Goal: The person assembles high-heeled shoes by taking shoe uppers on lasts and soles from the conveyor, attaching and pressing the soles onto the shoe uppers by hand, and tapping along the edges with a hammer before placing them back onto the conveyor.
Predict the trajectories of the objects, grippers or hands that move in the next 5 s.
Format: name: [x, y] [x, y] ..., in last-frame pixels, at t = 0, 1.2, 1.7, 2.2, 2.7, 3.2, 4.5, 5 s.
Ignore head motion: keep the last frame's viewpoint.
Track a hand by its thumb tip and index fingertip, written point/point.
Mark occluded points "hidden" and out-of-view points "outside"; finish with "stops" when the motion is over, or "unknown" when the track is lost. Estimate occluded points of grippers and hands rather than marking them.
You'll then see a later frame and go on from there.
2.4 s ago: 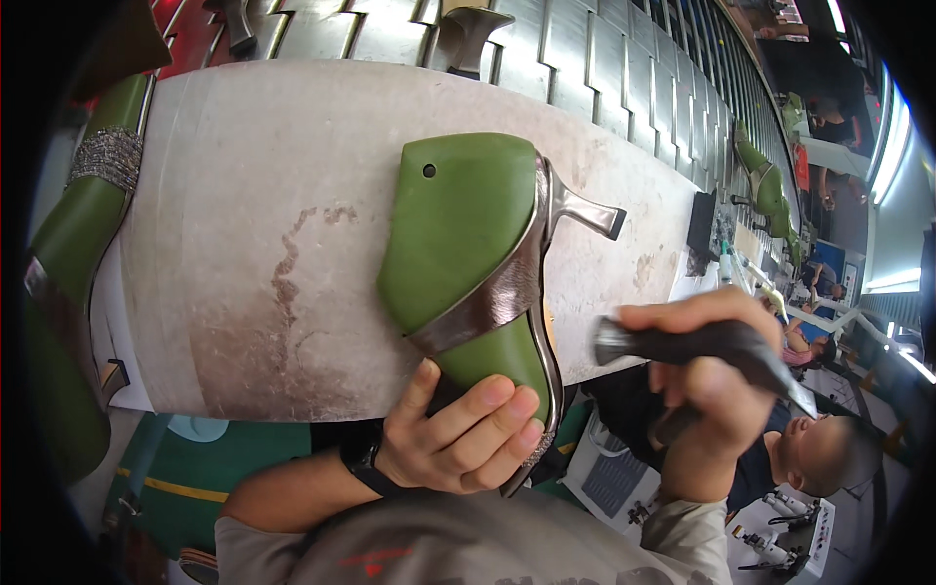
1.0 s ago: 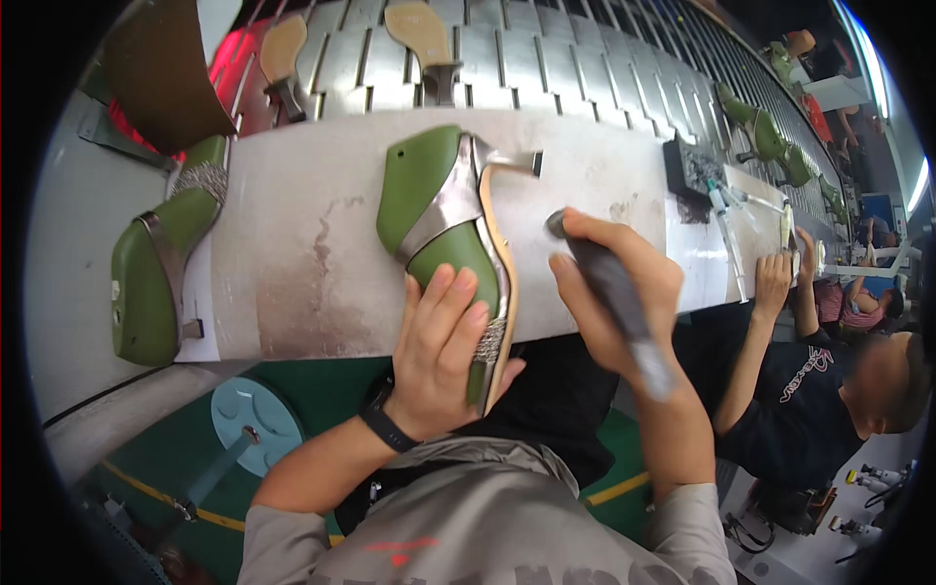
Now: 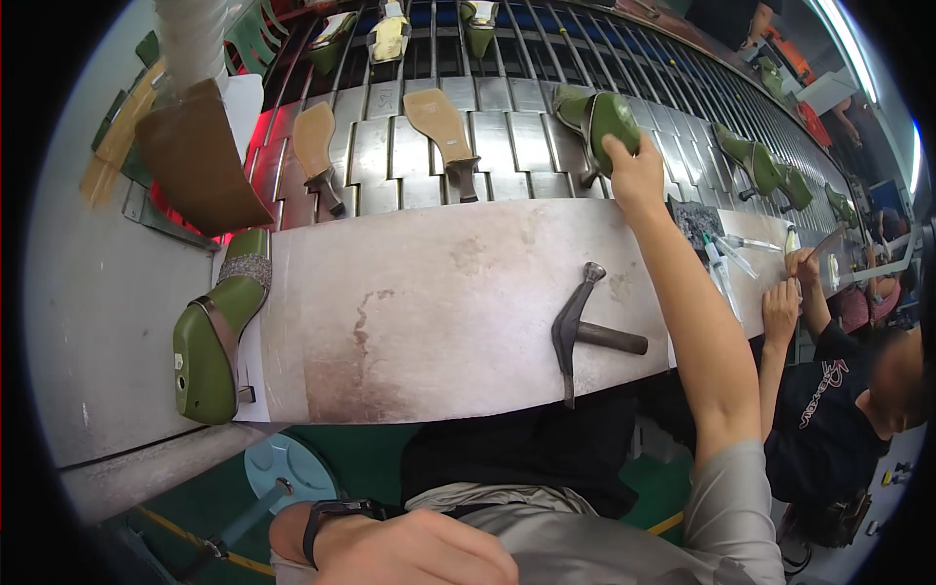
tan sole with heel: [443, 135] [495, 130] [441, 19] [437, 5] outside outside outside hidden
tan sole with heel: [316, 151] [316, 151] [316, 151] [338, 154] [347, 152] [343, 147] [476, 220] [509, 221]
metallic sandal upper on green last: [331, 41] [331, 41] [331, 41] [331, 41] [331, 41] [331, 41] [338, 52] [349, 298]
left hand: outside [412, 65]/[375, 55] [389, 155]/[359, 124] [352, 186]/[347, 182] [362, 185]/[356, 182] [351, 176]/[346, 174] [336, 81]/[307, 61] [321, 389]/[304, 335]
right hand: [610, 128]/[618, 124] [520, 192]/[524, 177] [436, 9]/[446, 5] outside outside [422, 5]/outside [485, 272]/[494, 239] [554, 312]/[529, 280]

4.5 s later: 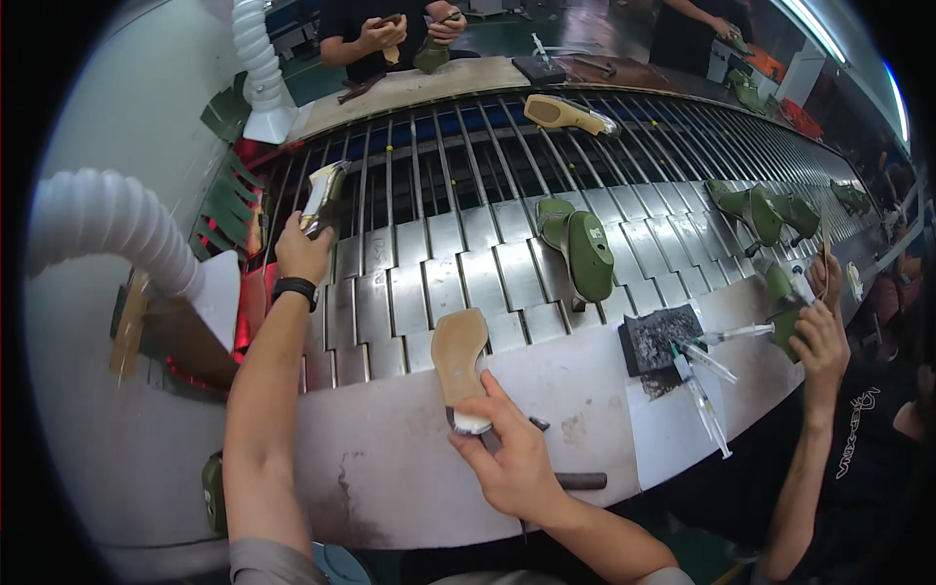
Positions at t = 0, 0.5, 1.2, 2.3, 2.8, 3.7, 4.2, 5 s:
tan sole with heel: [462, 366] [485, 386] [433, 414] [520, 487] [540, 514] outside outside outside
metallic sandal upper on green last: [322, 197] [348, 451] [324, 500] [380, 530] [352, 558] outside outside outside
left hand: [327, 225]/[297, 206] [337, 512]/[314, 479] [362, 499]/[294, 479] [443, 572]/[453, 567] [333, 534]/[346, 471] outside outside outside/[496, 560]
right hand: [459, 430]/[462, 402] [530, 456]/[498, 436] [442, 451]/[457, 480] [557, 538]/[545, 514] [536, 548]/[527, 528] outside outside outside

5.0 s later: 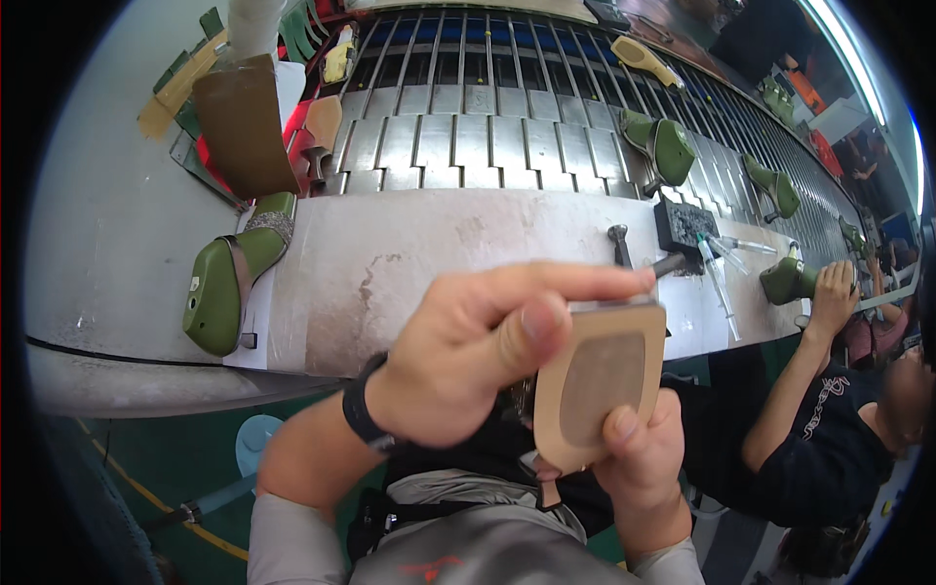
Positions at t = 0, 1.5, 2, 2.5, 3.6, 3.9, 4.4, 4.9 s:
tan sole with heel: [592, 392] [456, 483] [403, 440] [381, 403] [603, 343] [466, 361] [494, 355] [471, 334]
metallic sandal upper on green last: [534, 373] [474, 400] [457, 385] [445, 364] [629, 379] [488, 331] [471, 308] [456, 291]
left hand: [553, 282]/[626, 279] [442, 434]/[402, 405] [417, 389]/[364, 340] [353, 323]/[310, 294] [403, 230]/[457, 253] [369, 200]/[423, 234] [450, 220]/[517, 272] [414, 213]/[505, 267]
right hand: [621, 402]/[555, 400] [475, 496]/[476, 483] [448, 471]/[470, 462] [446, 438]/[468, 426] [656, 295]/[645, 269] [549, 401]/[555, 358] [518, 348]/[519, 305] [483, 323]/[495, 294]

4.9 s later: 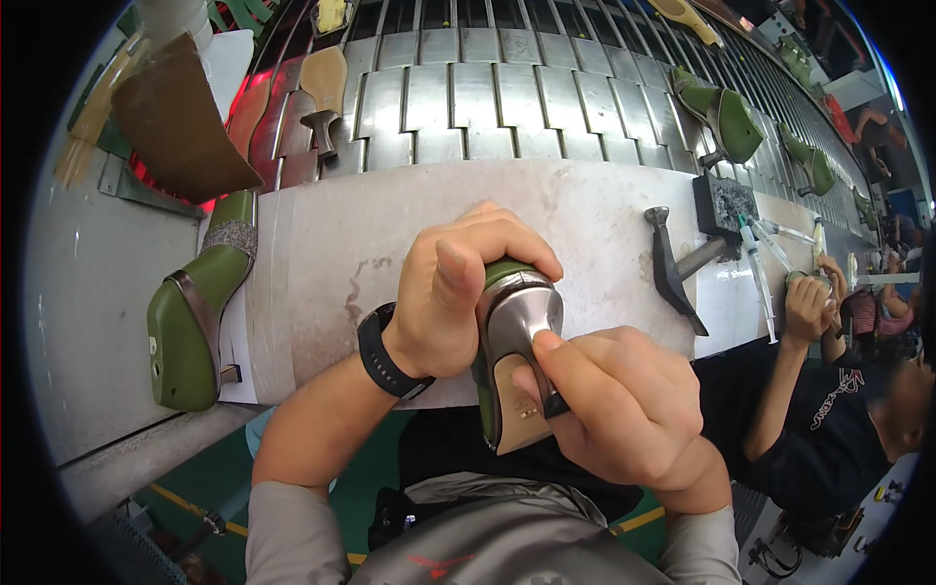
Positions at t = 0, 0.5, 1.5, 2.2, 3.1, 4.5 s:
tan sole with heel: [522, 383] [519, 359] [545, 338] [550, 341] [537, 283] [545, 368]
metallic sandal upper on green last: [500, 329] [482, 340] [500, 332] [503, 336] [496, 308] [530, 331]
left hand: [450, 261]/[547, 276] [517, 184]/[544, 220] [567, 183]/[567, 205] [561, 182]/[555, 202] [475, 250]/[446, 204] [505, 380]/[514, 288]
right hand: [531, 359]/[549, 335] [521, 290]/[534, 257] [512, 279]/[547, 273] [524, 303]/[570, 317] [551, 311]/[580, 256] [553, 365]/[567, 282]

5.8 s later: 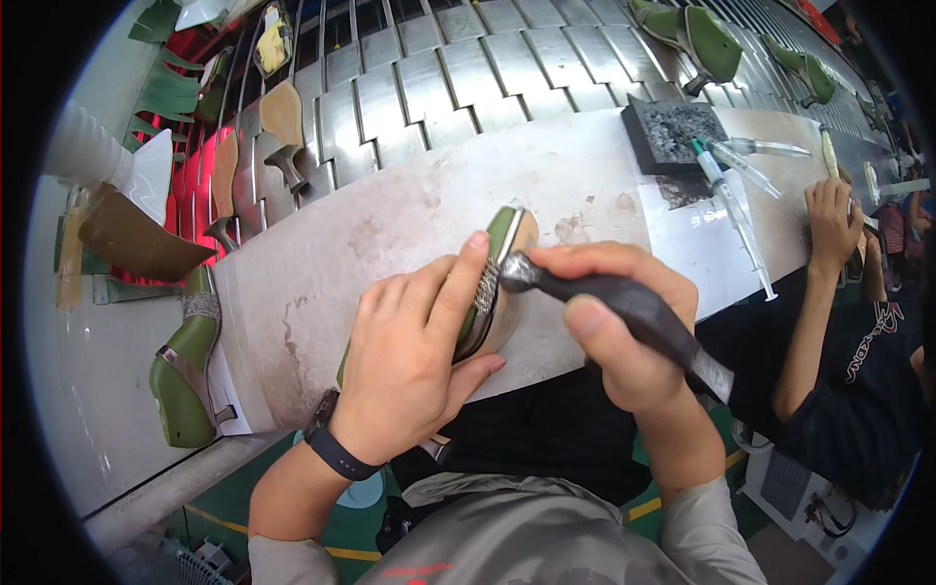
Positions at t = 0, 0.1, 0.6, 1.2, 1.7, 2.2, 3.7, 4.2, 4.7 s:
dark metal cobbler's hammer: [622, 310] [619, 311] [602, 333] [604, 292] [554, 393] [498, 450] outside outside [503, 485]
tan sole with heel: [500, 314] [499, 316] [498, 323] [494, 314] [476, 339] [443, 370] [398, 474] [428, 552] [411, 355]
metallic sandal upper on green last: [461, 314] [460, 314] [453, 312] [447, 311] [432, 317] [412, 336] [321, 456] [320, 465] [363, 350]
left hand: [480, 359]/[483, 230] [481, 360]/[479, 232] [480, 365]/[476, 232] [476, 362]/[466, 232] [473, 358]/[457, 233] [417, 359]/[407, 270] [461, 477]/[342, 372] [461, 507]/[364, 487] [449, 424]/[386, 408]
right hand: [562, 314]/[563, 256] [546, 329]/[547, 274] [539, 326]/[545, 270] [525, 276]/[528, 239] [500, 370]/[504, 324] [459, 412]/[468, 378] outside outside/[442, 568] [484, 472]/[475, 439]

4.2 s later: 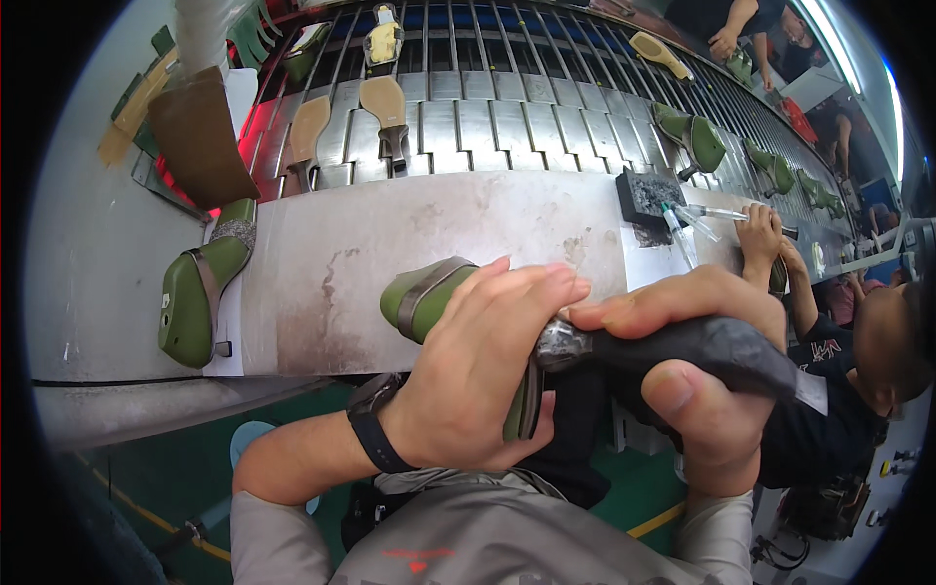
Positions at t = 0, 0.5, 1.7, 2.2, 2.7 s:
dark metal cobbler's hammer: [687, 354] [551, 403] [537, 425] [553, 419] [550, 316]
tan sole with heel: [538, 402] [471, 304] [466, 301] [471, 298] [476, 305]
metallic sandal upper on green last: [453, 322] [428, 294] stops
left hand: [545, 384]/[565, 274] [478, 378]/[451, 335] [462, 368]/[463, 346] [470, 369]/[460, 337] [471, 383]/[468, 360]
right hand: [646, 382]/[619, 314] [527, 398]/[521, 370] [491, 435]/[488, 397] [514, 430]/[521, 384] [514, 341]/[512, 304]

